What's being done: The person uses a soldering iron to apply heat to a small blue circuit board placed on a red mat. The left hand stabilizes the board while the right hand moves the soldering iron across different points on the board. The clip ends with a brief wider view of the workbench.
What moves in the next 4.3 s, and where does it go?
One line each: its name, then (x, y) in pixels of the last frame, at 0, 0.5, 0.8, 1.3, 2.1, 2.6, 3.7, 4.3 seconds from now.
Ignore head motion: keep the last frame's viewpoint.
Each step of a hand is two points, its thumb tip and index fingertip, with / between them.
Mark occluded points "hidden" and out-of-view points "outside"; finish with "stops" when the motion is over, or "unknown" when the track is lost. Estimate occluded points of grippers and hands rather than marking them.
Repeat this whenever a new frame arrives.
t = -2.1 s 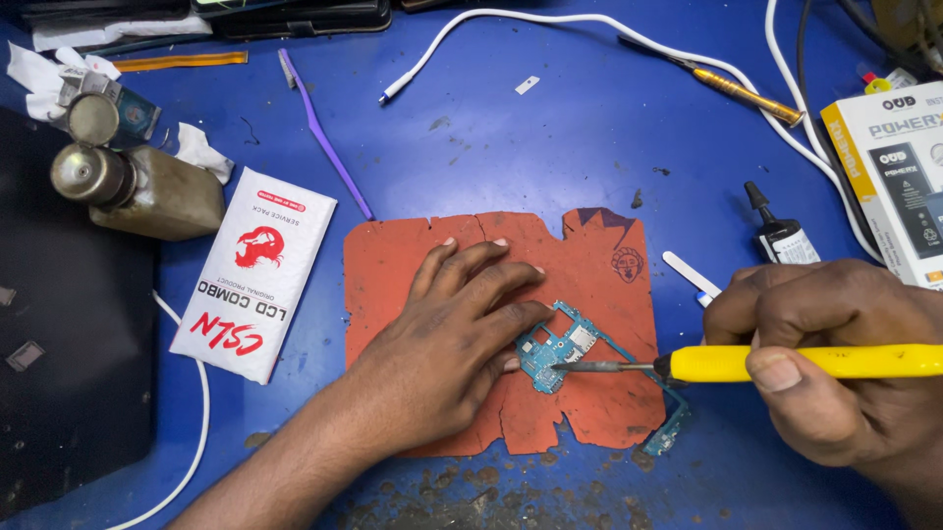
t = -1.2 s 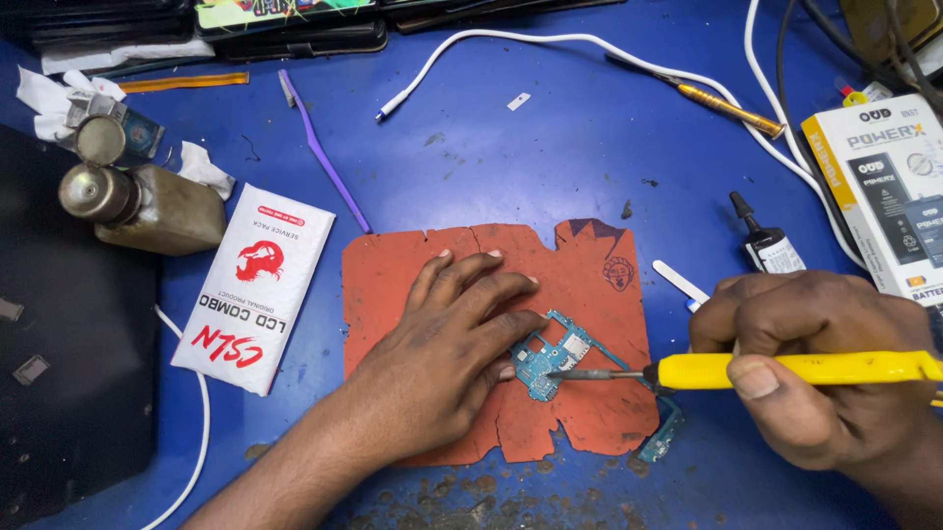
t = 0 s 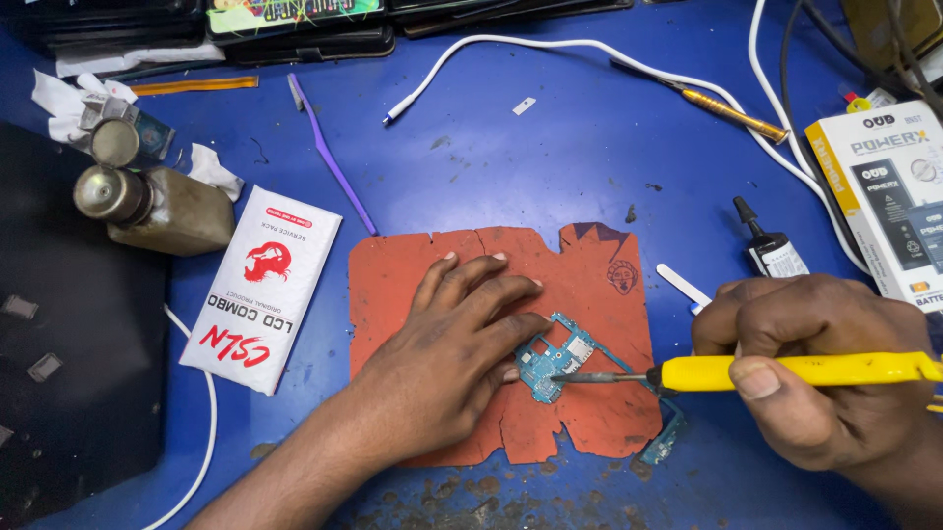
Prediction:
yellow soldering iron: (726, 374) (729, 374) (730, 368) (730, 370) (720, 365) (731, 357) stops
right hand: (742, 353)/(754, 345) (742, 352)/(756, 349) (743, 352)/(756, 338) (743, 348)/(760, 341) (741, 348)/(756, 335) (748, 339)/(763, 330) (738, 333)/(753, 323) (743, 336)/(760, 328)

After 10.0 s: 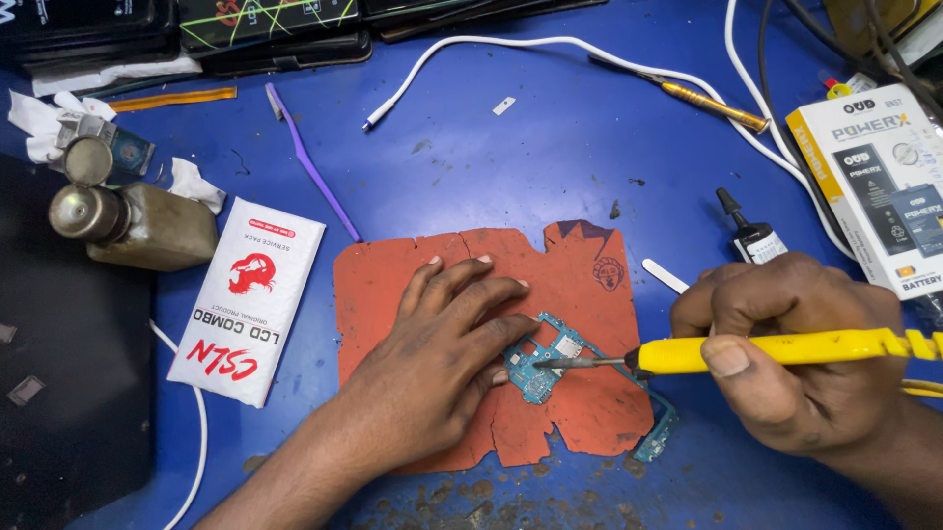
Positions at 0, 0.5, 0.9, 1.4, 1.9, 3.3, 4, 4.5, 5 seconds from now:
yellow soldering iron: (704, 355) (703, 356) (708, 361) (716, 364) (714, 362) (728, 369) (733, 370) (726, 369) (725, 373)
right hand: (715, 331)/(730, 323) (713, 331)/(730, 320) (718, 339)/(736, 326) (731, 340)/(744, 331) (730, 337)/(746, 333) (738, 344)/(751, 340) (745, 348)/(757, 344) stops

